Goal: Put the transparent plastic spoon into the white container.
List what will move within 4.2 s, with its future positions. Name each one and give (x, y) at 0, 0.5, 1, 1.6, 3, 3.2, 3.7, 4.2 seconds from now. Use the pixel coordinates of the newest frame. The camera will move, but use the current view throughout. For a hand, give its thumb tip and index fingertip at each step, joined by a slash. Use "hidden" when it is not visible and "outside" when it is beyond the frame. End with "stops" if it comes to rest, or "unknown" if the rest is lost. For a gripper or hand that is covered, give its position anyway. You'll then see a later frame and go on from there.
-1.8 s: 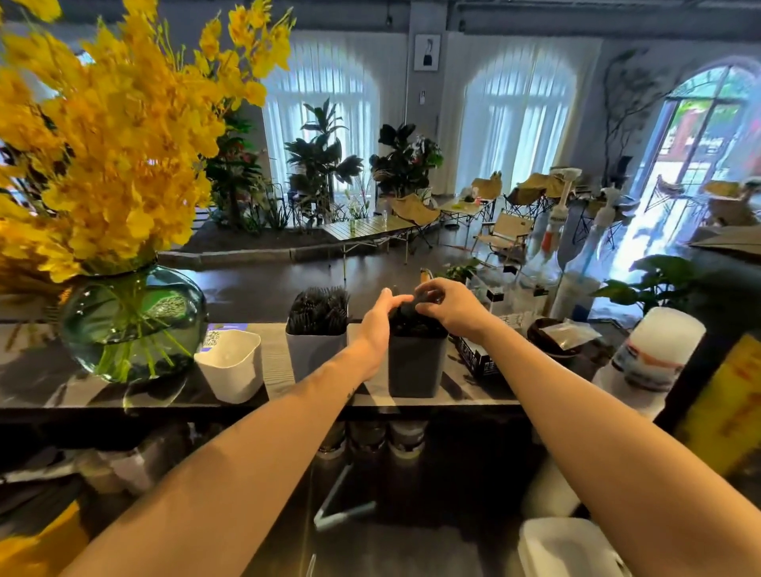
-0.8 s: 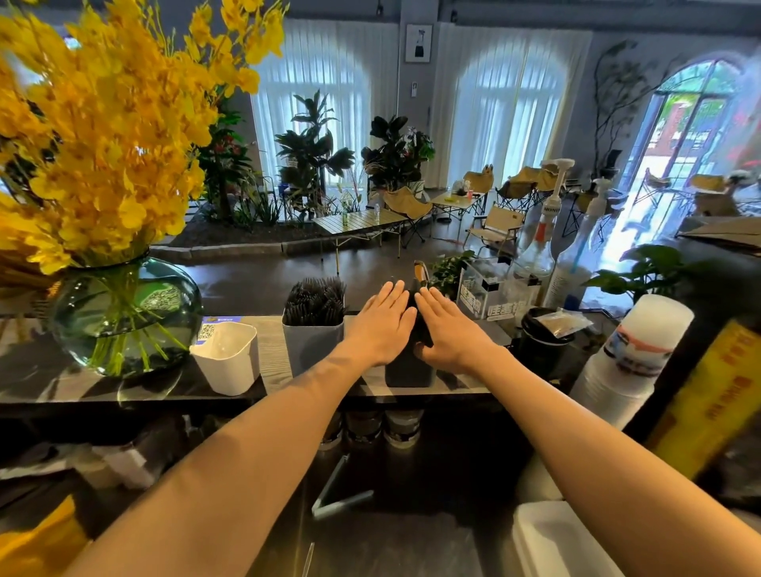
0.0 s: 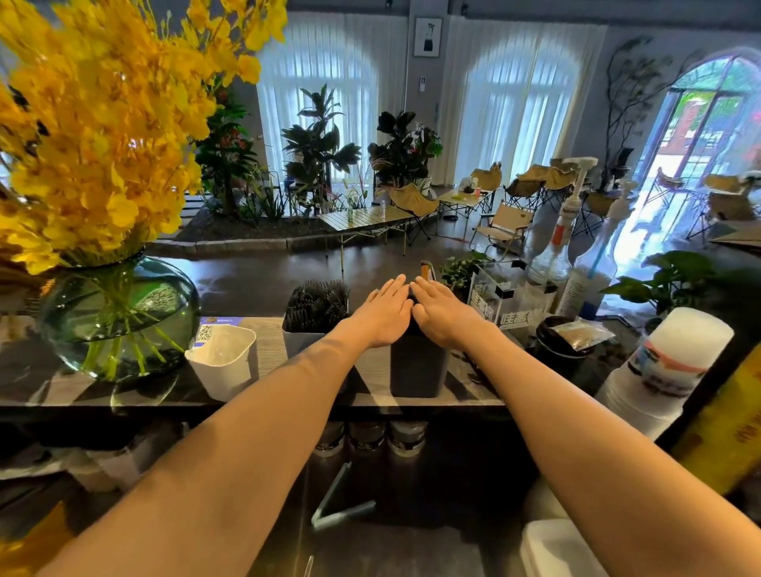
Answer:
left hand: (407, 299)/(405, 281) (373, 366)/(382, 324) outside/(235, 565) outside outside outside outside outside
right hand: (419, 298)/(419, 278) (413, 355)/(408, 316) outside/(256, 535) outside outside outside outside outside

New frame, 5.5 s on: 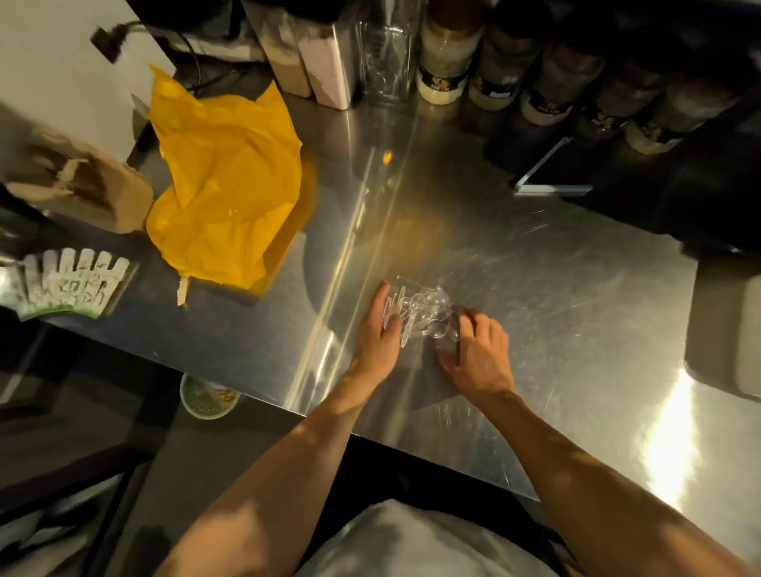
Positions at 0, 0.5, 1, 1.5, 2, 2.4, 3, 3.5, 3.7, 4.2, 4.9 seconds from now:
bunch of transparent plastic spoons: (420, 313) (413, 316) (418, 320) (409, 330) (408, 317) (405, 314) (389, 317) (392, 314) (390, 317) (390, 310) (388, 300)
left hand: (397, 314)/(389, 284) (390, 328)/(391, 311) (404, 332)/(407, 330) (373, 348)/(372, 335) (367, 359)/(350, 331) (366, 342)/(361, 318) (383, 317)/(397, 302) (384, 304)/(389, 281) (375, 306)/(382, 285) (362, 284)/(363, 266) (372, 283)/(382, 269)
right hand: (438, 348)/(462, 314) (448, 337)/(447, 328) (430, 347)/(425, 334) (434, 341)/(434, 344) (407, 335)/(429, 332) (421, 334)/(420, 332) (402, 326)/(396, 329) (393, 335)/(389, 318) (386, 329)/(382, 311) (413, 313)/(413, 292) (391, 301)/(390, 303)

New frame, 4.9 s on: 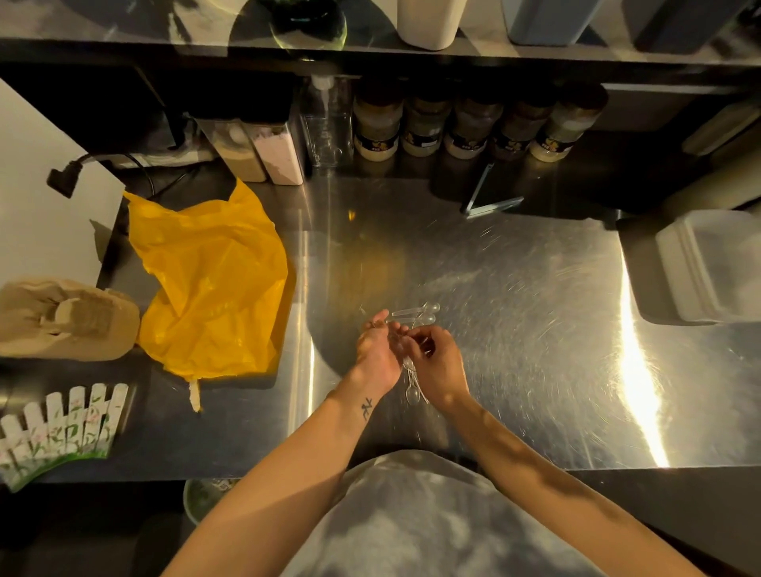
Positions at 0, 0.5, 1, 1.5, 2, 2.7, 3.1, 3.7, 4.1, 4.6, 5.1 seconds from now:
bunch of transparent plastic spoons: (407, 339) (407, 336) (406, 340) (377, 365) (370, 366) (391, 359) (390, 348) (389, 342) (393, 338) (395, 331) (375, 353)
left hand: (384, 329)/(386, 314) (381, 314)/(397, 318) (355, 313)/(361, 306) (350, 324)/(371, 335) (360, 342)/(368, 333) (384, 348)/(384, 336) (371, 317)/(387, 330) (376, 329)/(371, 324) (379, 324)/(381, 323) (374, 312)/(386, 323) (360, 308)/(364, 313)
right hand: (408, 339)/(408, 341) (444, 325)/(405, 328) (417, 364)/(426, 357) (419, 368)/(422, 356) (424, 376)/(424, 354) (417, 353)/(410, 354) (399, 355)/(395, 350) (389, 349)/(389, 342) (393, 346)/(400, 343) (402, 334)/(400, 330) (406, 353)/(419, 304)

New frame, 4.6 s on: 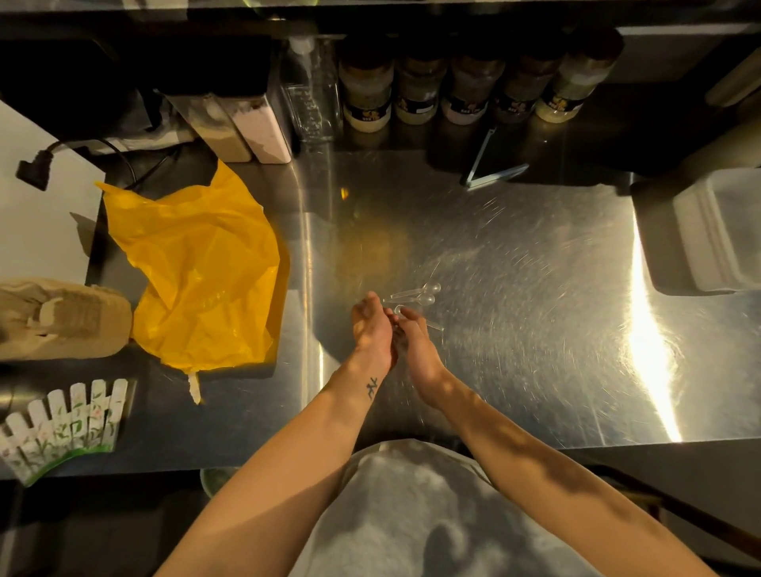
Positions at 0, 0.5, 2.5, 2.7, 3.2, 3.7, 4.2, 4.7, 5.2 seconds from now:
bunch of transparent plastic spoons: (394, 315) (373, 339) (375, 317) (377, 315) (390, 330) (406, 331) (410, 308) (444, 302) (439, 265)
left hand: (371, 296)/(384, 307) (356, 293)/(360, 298) (391, 305)/(391, 309) (402, 314)/(390, 301) (384, 304)/(371, 300) (407, 305)/(408, 304) (425, 297)/(437, 307) (433, 262)/(433, 269) (437, 229)/(430, 229)
right hand: (400, 319)/(399, 313) (406, 336)/(418, 285) (389, 337)/(393, 323) (394, 332)/(389, 333) (412, 316)/(398, 317) (414, 309)/(404, 303) (432, 306)/(423, 284) (492, 286)/(446, 289) (503, 244)/(444, 254)

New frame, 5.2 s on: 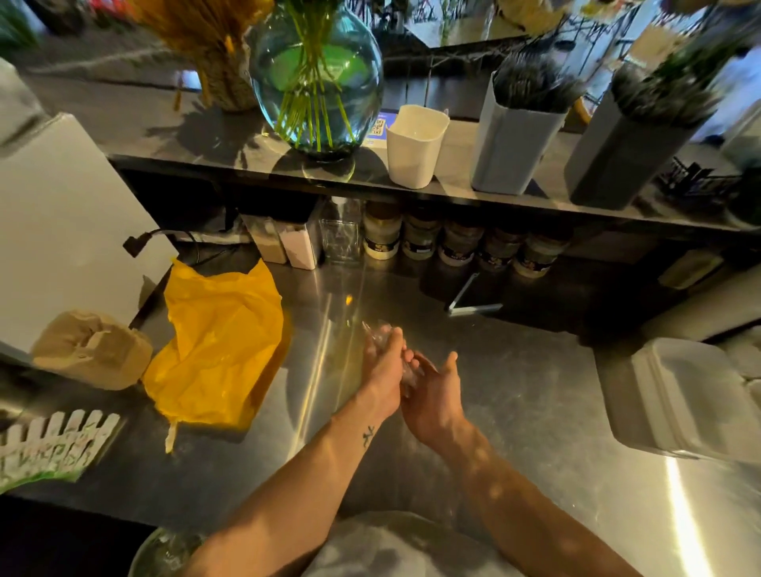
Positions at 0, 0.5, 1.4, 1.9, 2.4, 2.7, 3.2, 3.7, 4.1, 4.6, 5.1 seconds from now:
bunch of transparent plastic spoons: (398, 360) (400, 261) (410, 53) (418, 53) (423, 65) (422, 71) (425, 93) (423, 108) stops
left hand: (399, 331)/(396, 331) (397, 227)/(392, 224) (422, 62)/(416, 73) (426, 64)/(421, 71) (440, 79)/(426, 68) (429, 79)/(431, 80) (428, 91)/(429, 90) (434, 114)/(422, 89) (425, 117)/(417, 88) (425, 104)/(413, 84) (431, 109)/(420, 98)
right hand: (450, 353)/(406, 353) (461, 266)/(425, 268) (479, 137)/(452, 143) (449, 121)/(454, 112) (437, 123)/(444, 94) (425, 113)/(432, 84) (427, 125)/(431, 93) (445, 118)/(444, 88) (441, 115)/(431, 92) (434, 121)/(432, 92) (436, 122)/(434, 103)

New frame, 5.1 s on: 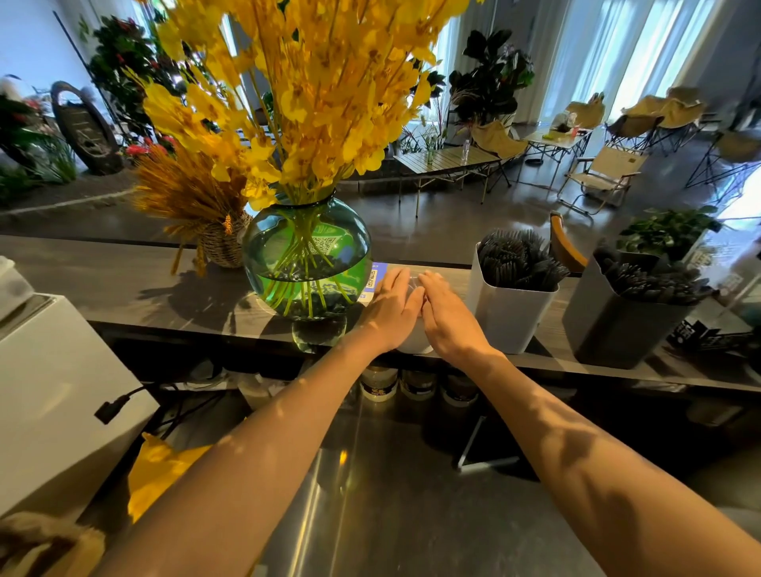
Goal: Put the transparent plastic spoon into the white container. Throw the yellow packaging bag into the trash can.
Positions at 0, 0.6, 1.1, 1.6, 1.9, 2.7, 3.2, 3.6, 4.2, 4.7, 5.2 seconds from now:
yellow packaging bag: (160, 471) (160, 471) (160, 471) (160, 471) (160, 471) (160, 471) (160, 471) (119, 557) outside outside outside
left hand: (419, 286)/(408, 271) (393, 270)/(401, 281) (418, 284)/(414, 278) (415, 275)/(409, 278) (402, 298)/(394, 277) (337, 495)/(336, 438) outside outside outside/(171, 546) outside outside
right hand: (425, 299)/(421, 276) (401, 309)/(425, 283) (408, 301)/(411, 276) (418, 295)/(408, 293) (428, 317)/(427, 285) (369, 489)/(356, 448) outside/(233, 562) (188, 540)/(180, 501) (191, 533)/(195, 523) outside/(193, 571) outside

